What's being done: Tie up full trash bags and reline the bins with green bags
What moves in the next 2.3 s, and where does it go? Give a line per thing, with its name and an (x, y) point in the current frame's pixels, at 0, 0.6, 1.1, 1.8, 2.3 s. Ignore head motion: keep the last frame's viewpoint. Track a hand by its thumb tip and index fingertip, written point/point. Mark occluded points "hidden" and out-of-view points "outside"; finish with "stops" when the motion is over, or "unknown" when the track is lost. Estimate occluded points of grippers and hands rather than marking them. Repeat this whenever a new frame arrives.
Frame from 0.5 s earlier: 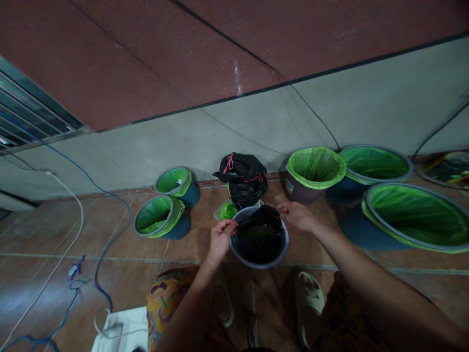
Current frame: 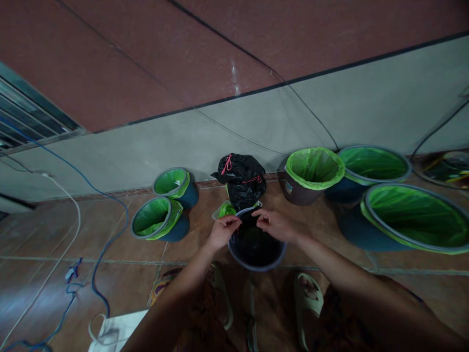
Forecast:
left hand: (241, 221)/(242, 226) (252, 221)/(255, 221) (250, 218)/(253, 225) (241, 214)/(245, 219) (243, 215)/(247, 222)
right hand: (258, 224)/(251, 218) (249, 212)/(251, 223) (262, 215)/(258, 214) (285, 230)/(284, 228) (277, 224)/(268, 218)

